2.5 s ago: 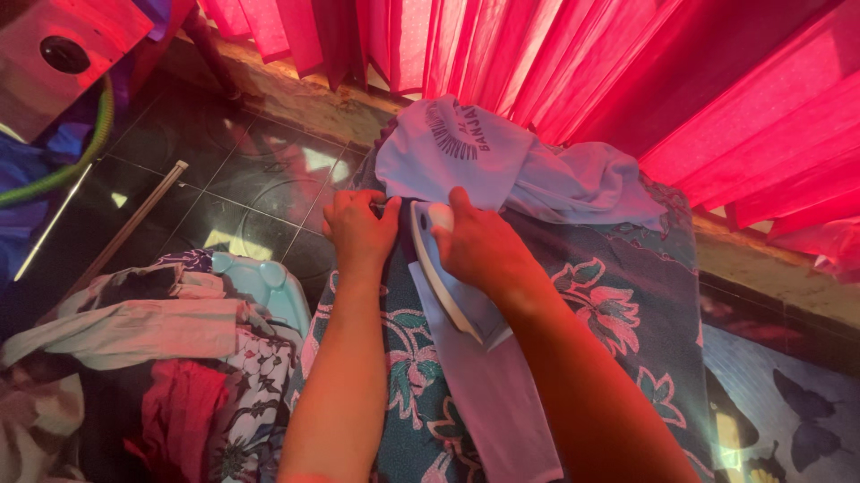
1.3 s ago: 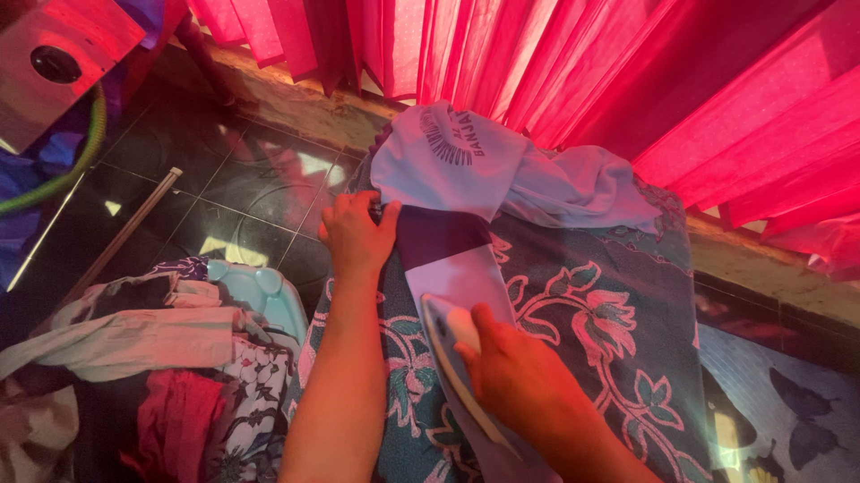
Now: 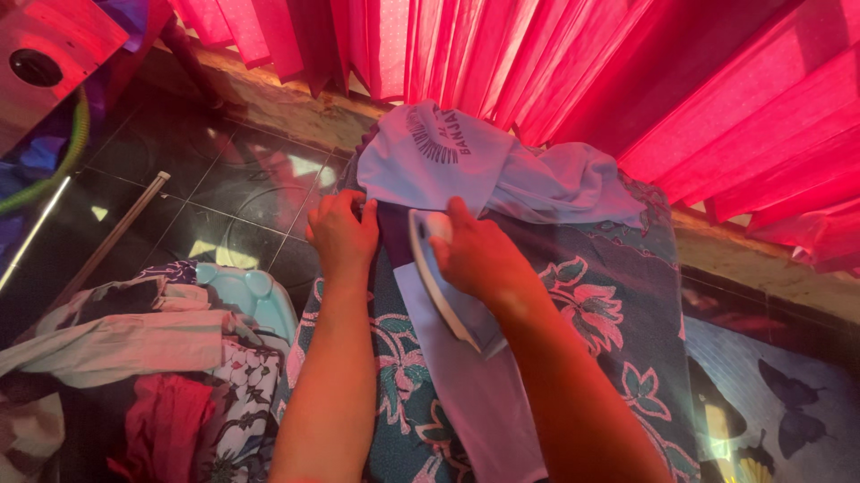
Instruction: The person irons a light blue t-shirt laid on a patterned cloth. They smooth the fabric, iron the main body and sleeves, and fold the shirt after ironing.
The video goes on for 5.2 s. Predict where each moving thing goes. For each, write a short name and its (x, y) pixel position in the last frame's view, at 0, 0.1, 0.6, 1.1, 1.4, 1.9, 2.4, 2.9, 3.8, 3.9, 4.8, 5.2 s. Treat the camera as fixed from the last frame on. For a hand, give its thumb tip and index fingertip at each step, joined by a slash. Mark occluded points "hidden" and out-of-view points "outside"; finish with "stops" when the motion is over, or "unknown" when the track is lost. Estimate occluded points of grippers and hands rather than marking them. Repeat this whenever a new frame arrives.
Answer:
blue and white clothes iron: (453, 282) (444, 285) (464, 293) (444, 304) (461, 307) (456, 347) (444, 340) (437, 337) (444, 362) (452, 386) (491, 374) (494, 357)
left hand: (373, 204)/(361, 200) (372, 204)/(360, 199) (365, 201)/(357, 201) (362, 201)/(353, 203) (373, 209)/(358, 203) (370, 210)/(362, 208) (373, 210)/(360, 207) (359, 207)/(352, 206) (384, 218)/(356, 192) (385, 218)/(357, 193) (393, 224)/(357, 193) (394, 224)/(360, 194)
right hand: (434, 241)/(455, 218) (426, 247)/(444, 220) (453, 258)/(473, 233) (430, 271)/(450, 246) (451, 273)/(472, 245) (450, 328)/(466, 290) (435, 320)/(451, 290) (423, 320)/(439, 289) (437, 353)/(450, 318) (448, 380)/(463, 344) (489, 360)/(502, 321) (483, 345)/(489, 305)

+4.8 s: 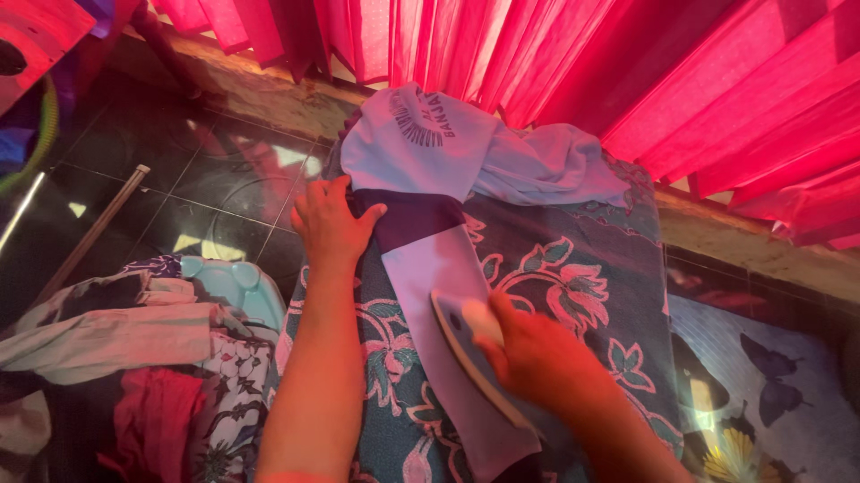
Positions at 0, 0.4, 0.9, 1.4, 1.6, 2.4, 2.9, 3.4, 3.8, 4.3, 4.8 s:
blue and white clothes iron: (481, 354) (485, 337) (469, 335) (473, 395) (462, 367) (480, 343) (449, 353) (577, 368) (690, 286) (705, 303) (705, 303)
left hand: (382, 209)/(345, 178) (382, 209)/(348, 179) (381, 207)/(348, 181) (378, 207)/(347, 181) (380, 208)/(349, 183) (378, 206)/(348, 184) (374, 201)/(350, 183) (361, 190)/(347, 179) (352, 194)/(364, 175) (362, 191)/(364, 175) (298, 139)/(301, 121)
right hand: (479, 340)/(491, 302) (473, 326)/(478, 287) (456, 332)/(481, 301) (461, 423)/(478, 386) (455, 383)/(468, 346) (484, 350)/(495, 313) (446, 367)/(453, 327) (596, 368)/(604, 328) (696, 302)/(740, 302) (675, 358)/(718, 347) outside/(527, 446)

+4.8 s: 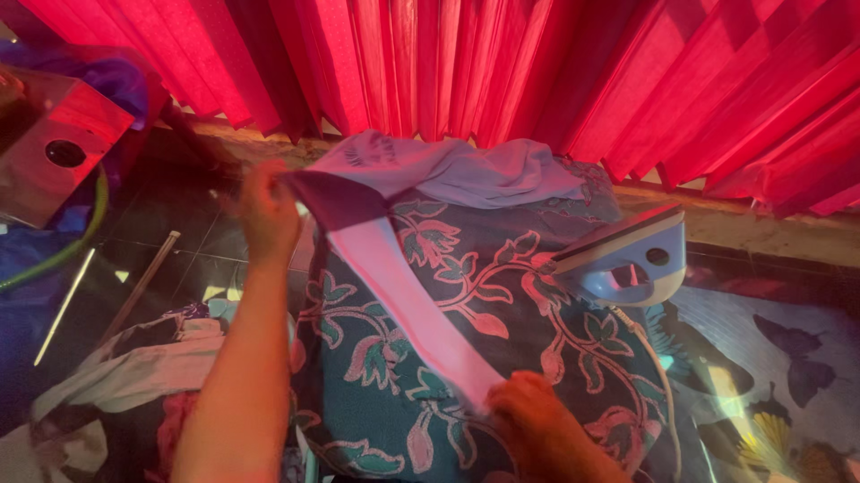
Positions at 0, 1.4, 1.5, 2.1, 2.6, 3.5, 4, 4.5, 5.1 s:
blue and white clothes iron: (626, 260) (626, 260) (626, 260) (626, 260) (626, 260) (598, 237) (501, 301) (497, 306) (485, 284)
light blue long-sleeved shirt: (376, 204) (378, 260) (381, 263) (395, 245) (377, 246) (344, 269) stops
left hand: (281, 181)/(282, 167) (366, 165)/(363, 159) (381, 167)/(377, 164) (376, 163)/(369, 161) (417, 266)/(413, 229) (456, 336)/(442, 291) (440, 331)/(427, 298) (438, 331)/(428, 298) (432, 325)/(419, 295)
right hand: (493, 446)/(494, 411) (617, 366)/(608, 367) (617, 370)/(604, 372) (569, 358)/(566, 346) (575, 347)/(593, 324) (608, 255)/(626, 242) (483, 290)/(499, 269) (480, 299)/(506, 283) (469, 277)/(492, 262)

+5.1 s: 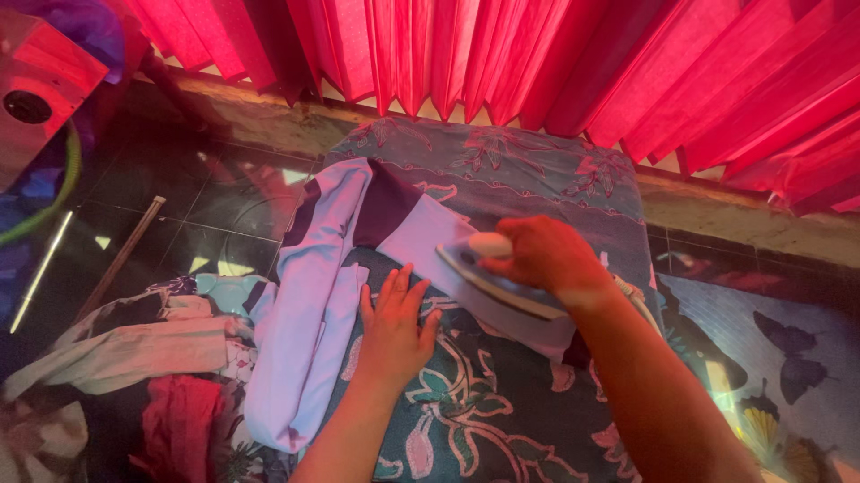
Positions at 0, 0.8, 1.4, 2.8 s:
blue and white clothes iron: (500, 275) (467, 269) (450, 255) (423, 233)
left hand: (437, 315)/(424, 281) (433, 314)/(415, 280) (417, 301)/(399, 270) (361, 253)/(348, 242)
right hand: (482, 266)/(507, 249) (450, 264)/(475, 242) (435, 250)/(454, 226) (405, 216)/(434, 194)

